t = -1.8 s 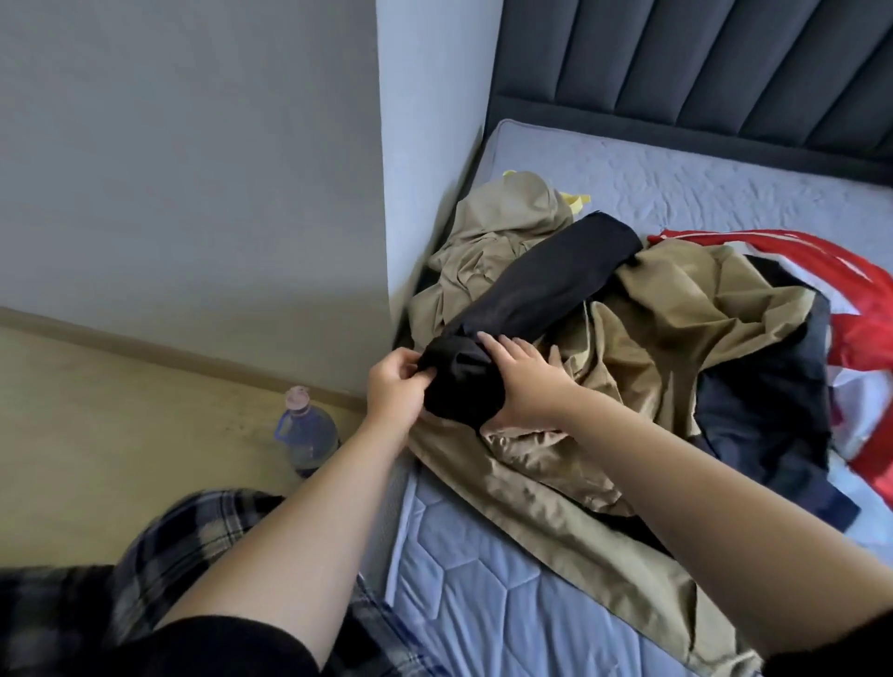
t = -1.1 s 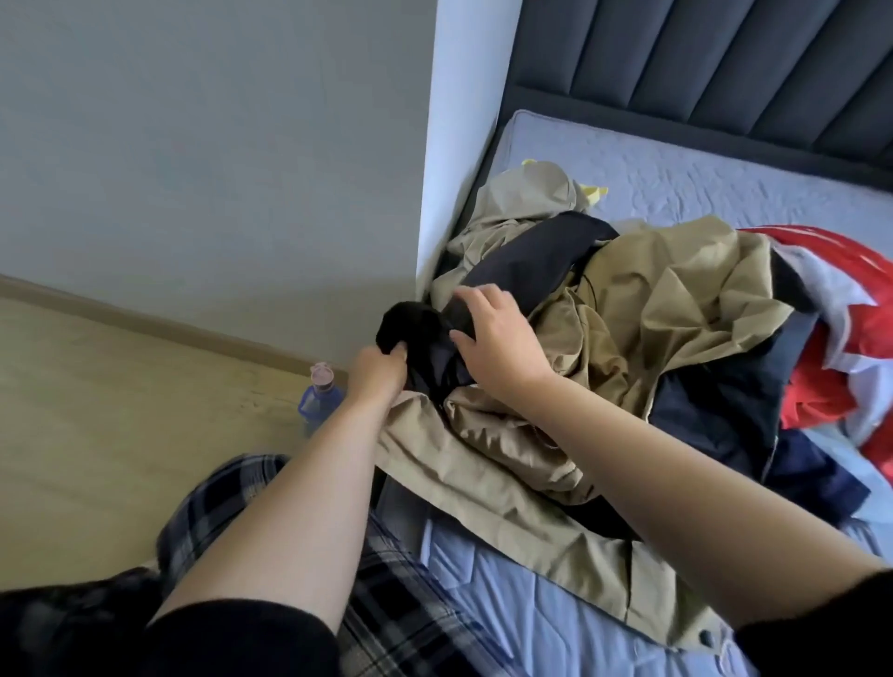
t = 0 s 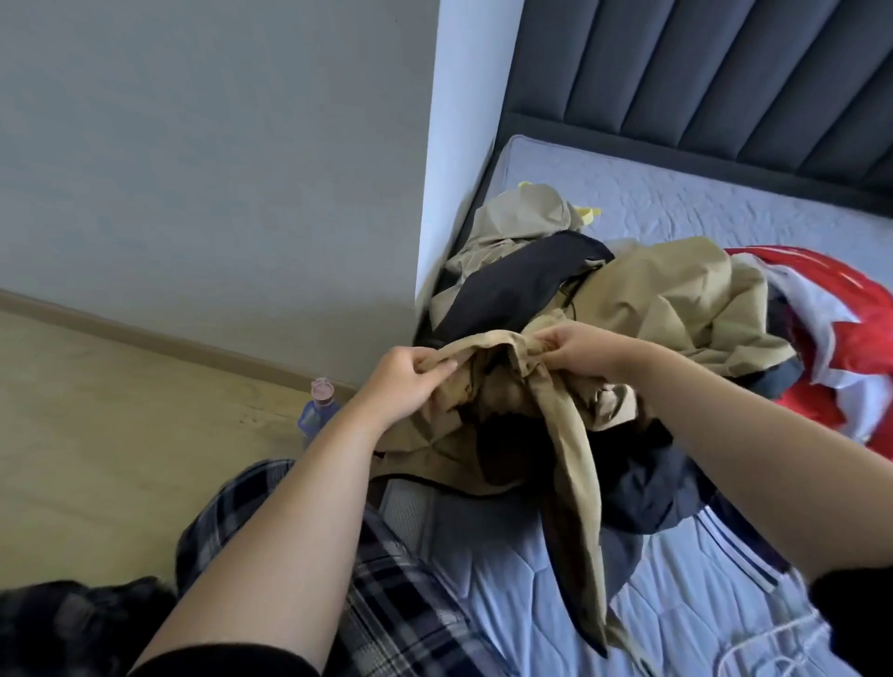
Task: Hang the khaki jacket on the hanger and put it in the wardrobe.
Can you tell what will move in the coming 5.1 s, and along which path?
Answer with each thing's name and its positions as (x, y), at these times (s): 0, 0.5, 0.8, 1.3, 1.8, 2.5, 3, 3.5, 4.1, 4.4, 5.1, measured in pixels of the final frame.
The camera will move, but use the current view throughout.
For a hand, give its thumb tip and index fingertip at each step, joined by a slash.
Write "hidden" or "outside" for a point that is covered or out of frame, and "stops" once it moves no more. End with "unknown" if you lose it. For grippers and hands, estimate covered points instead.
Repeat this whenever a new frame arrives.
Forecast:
khaki jacket with black sleeves: (593, 398) (585, 386) (584, 376) (567, 387) outside hidden hidden hidden hidden hidden outside
left hand: (453, 361)/(457, 370) (417, 337)/(421, 346) (422, 341)/(425, 345) (470, 307)/(473, 295) outside unknown
right hand: (528, 369)/(529, 374) (450, 389)/(476, 349) (498, 384)/(495, 377) (509, 271)/(493, 265) unknown

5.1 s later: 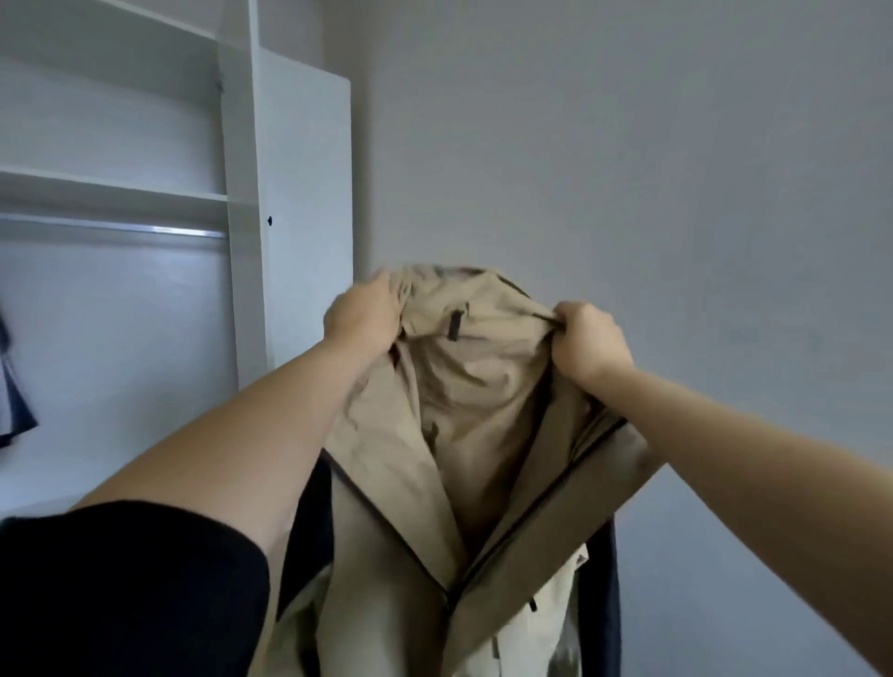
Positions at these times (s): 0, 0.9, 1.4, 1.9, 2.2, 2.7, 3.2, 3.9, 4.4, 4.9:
khaki jacket with black sleeves: (453, 523) (492, 562) (475, 589) (471, 581) (485, 602) (511, 582) (539, 599) (601, 559) (751, 548) outside
left hand: (385, 287)/(382, 297) (426, 392)/(428, 369) (383, 385)/(400, 398) (406, 411)/(411, 393) (430, 412)/(417, 416) (443, 368)/(428, 377) (502, 358)/(480, 363) (565, 387)/(567, 344) (746, 295)/(724, 207) outside
right hand: (574, 329)/(556, 324) (599, 306)/(573, 286) (604, 387)/(586, 402) (564, 388)/(554, 401) (581, 408)/(577, 415) (578, 380)/(599, 395) (596, 392)/(606, 408) (600, 346)/(600, 359) (803, 207)/(796, 218) unknown

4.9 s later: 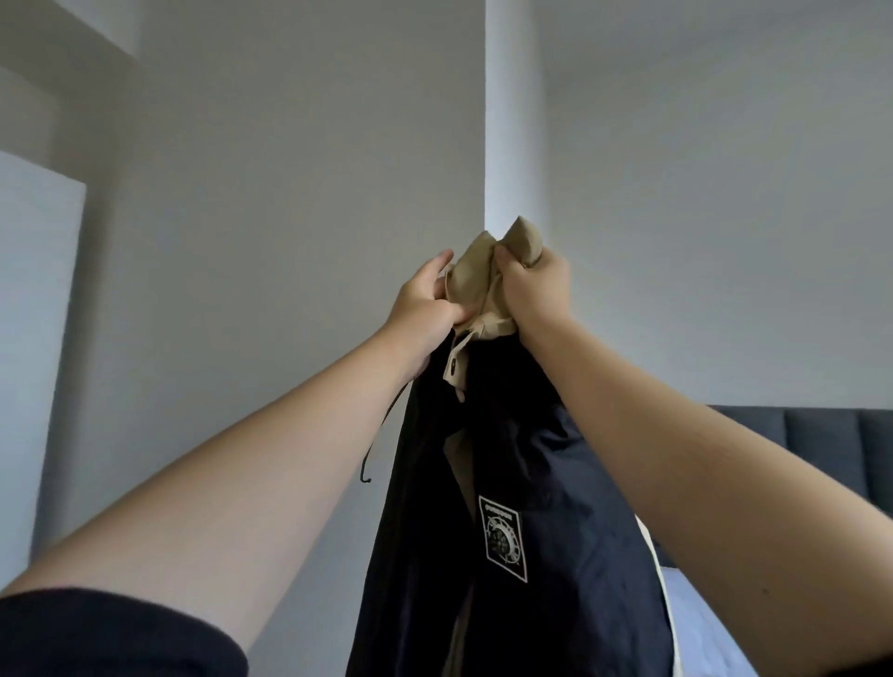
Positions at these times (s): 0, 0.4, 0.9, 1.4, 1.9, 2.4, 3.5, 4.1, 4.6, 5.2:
khaki jacket with black sleeves: (495, 503) outside outside outside outside outside outside outside outside outside
left hand: (469, 314)/(447, 258) (509, 521)/(511, 483) (525, 624)/(533, 631) outside outside outside outside outside outside outside
right hand: (498, 250)/(498, 258) (589, 493)/(602, 500) (689, 596)/(682, 601) outside outside outside outside outside outside outside

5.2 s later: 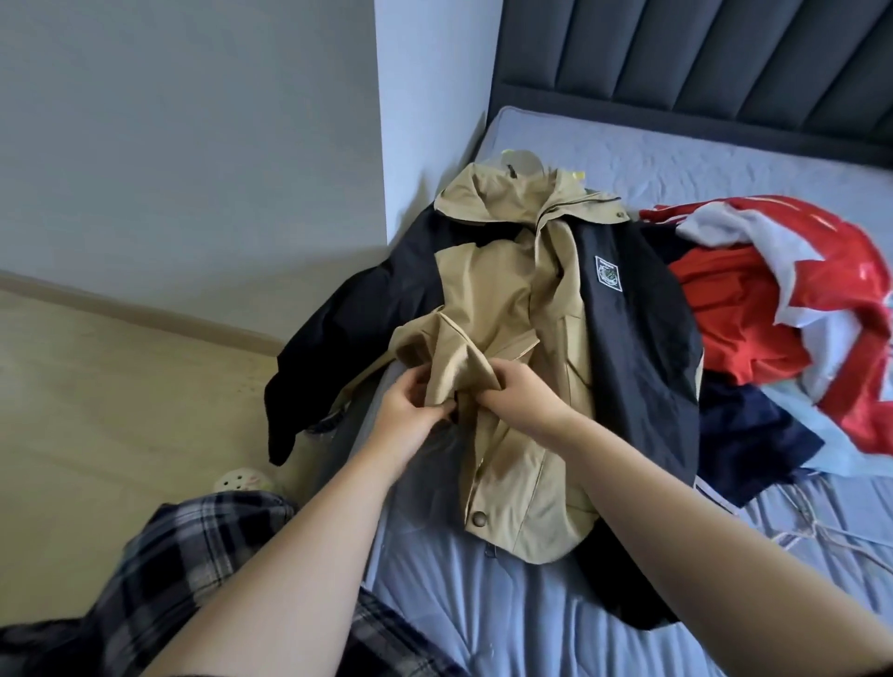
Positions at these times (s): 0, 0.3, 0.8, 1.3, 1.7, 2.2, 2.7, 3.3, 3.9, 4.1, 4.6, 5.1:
khaki jacket with black sleeves: (523, 342) (518, 344) (517, 344) (514, 346) (525, 353) (538, 349) (542, 350) (533, 377) (537, 380) (528, 382) (524, 382) (527, 368)
left hand: (454, 399)/(448, 375) (353, 385)/(370, 366) (348, 376)/(362, 361) (349, 440)/(344, 386) (474, 425)/(471, 416) (470, 415)/(486, 400) (473, 404)/(498, 405) (439, 471)/(445, 436) (405, 433)/(411, 448) (395, 454)/(397, 476) (417, 397)/(455, 386) (468, 457)/(470, 450)
right hand: (484, 398)/(469, 396) (476, 421)/(469, 376) (511, 435)/(516, 424) (526, 388)/(521, 381) (519, 423)/(523, 384) (730, 417)/(731, 407) (650, 474)/(642, 444) (600, 472)/(587, 440) (451, 409)/(440, 367) (437, 434)/(433, 410) (464, 445)/(452, 389) (519, 324)/(493, 329)

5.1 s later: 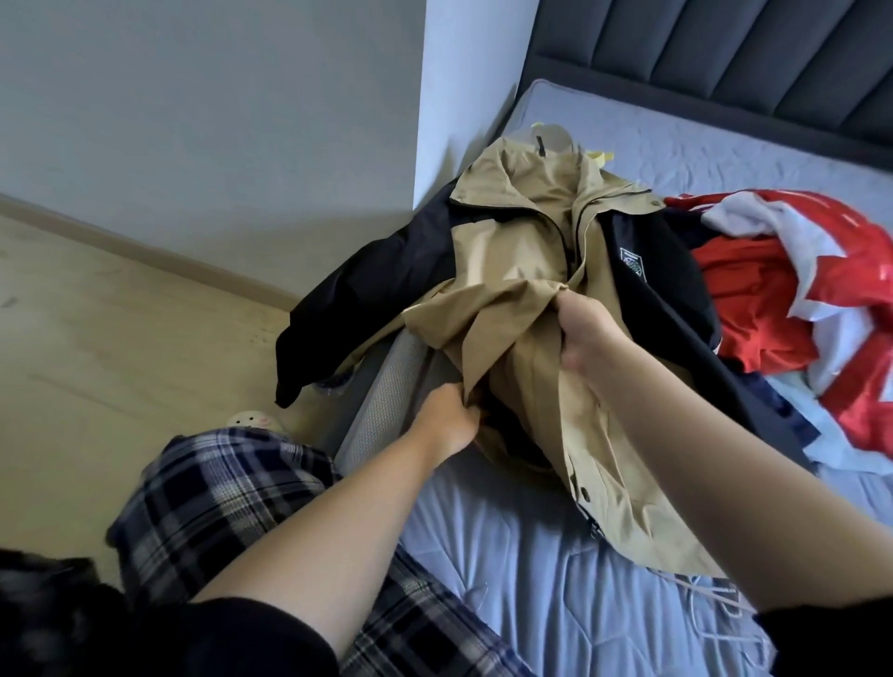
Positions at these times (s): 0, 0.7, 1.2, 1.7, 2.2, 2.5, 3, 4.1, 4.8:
khaki jacket with black sleeves: (544, 335) (542, 358) (537, 354) (541, 348) (551, 348) (551, 348) (551, 348) (527, 348) (518, 346)
white wire hanger: hidden hidden hidden hidden hidden hidden hidden (678, 596) (567, 486)
bunch of wire hangers: outside outside outside outside outside outside outside (695, 562) (585, 421)
left hand: (480, 413)/(482, 407) (418, 412)/(401, 402) (407, 407)/(426, 364) (571, 487)/(582, 446) (566, 485)/(577, 445) (561, 489)/(575, 449) (565, 479)/(573, 454) (523, 425)/(536, 439) (412, 375)/(424, 376)
right hand: (543, 290)/(516, 292) (468, 383)/(461, 388) (482, 401)/(475, 386) (683, 468)/(718, 454) (713, 522)/(709, 528) (729, 554)/(718, 544) (646, 558)/(670, 578) (730, 441)/(726, 434) (600, 397)/(606, 399)

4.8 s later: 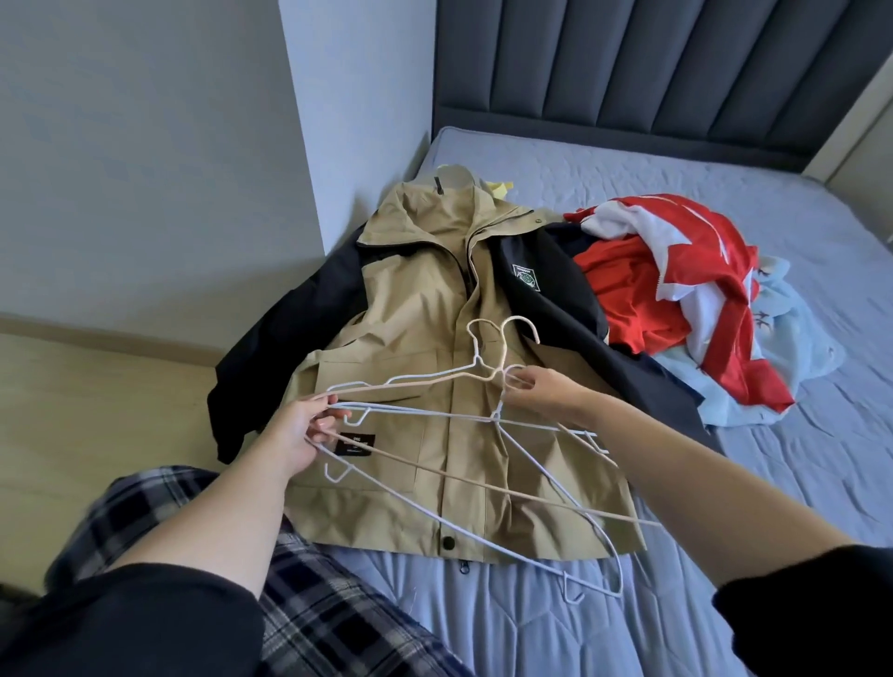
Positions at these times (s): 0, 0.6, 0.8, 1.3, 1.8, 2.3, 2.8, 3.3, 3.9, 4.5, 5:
khaki jacket with black sleeves: (446, 363) (446, 363) (446, 363) (446, 363) (446, 363) (446, 363) (446, 363) (446, 363) (456, 356) (446, 351) (435, 342)
white wire hanger: (481, 482) (481, 476) (477, 474) (482, 478) (465, 502) (451, 403) (450, 290) (493, 315) (488, 323) (524, 244) (518, 244)
bunch of wire hangers: (488, 419) (497, 401) (500, 381) (669, 342) (791, 463) (733, 419) (733, 419) (733, 419) (733, 419) hidden hidden
left hand: (326, 404)/(334, 403) (359, 389)/(334, 352) (402, 375)/(383, 320) (480, 437)/(482, 397) (457, 431)/(462, 437) (424, 360)/(428, 374) (370, 286)/(370, 308) (391, 248)/(389, 247) (384, 240)/(385, 239) (354, 236)/(356, 224) (318, 213)/(321, 198)
right hand: (497, 395)/(509, 397) (496, 361)/(531, 377) (486, 348)/(533, 355) (680, 358)/(681, 363) (712, 419)/(701, 422) (490, 356)/(503, 388) (477, 259)/(487, 268) (531, 290)/(538, 286) (513, 298)/(516, 303) (556, 205)/(563, 239) (546, 204)/(558, 237)

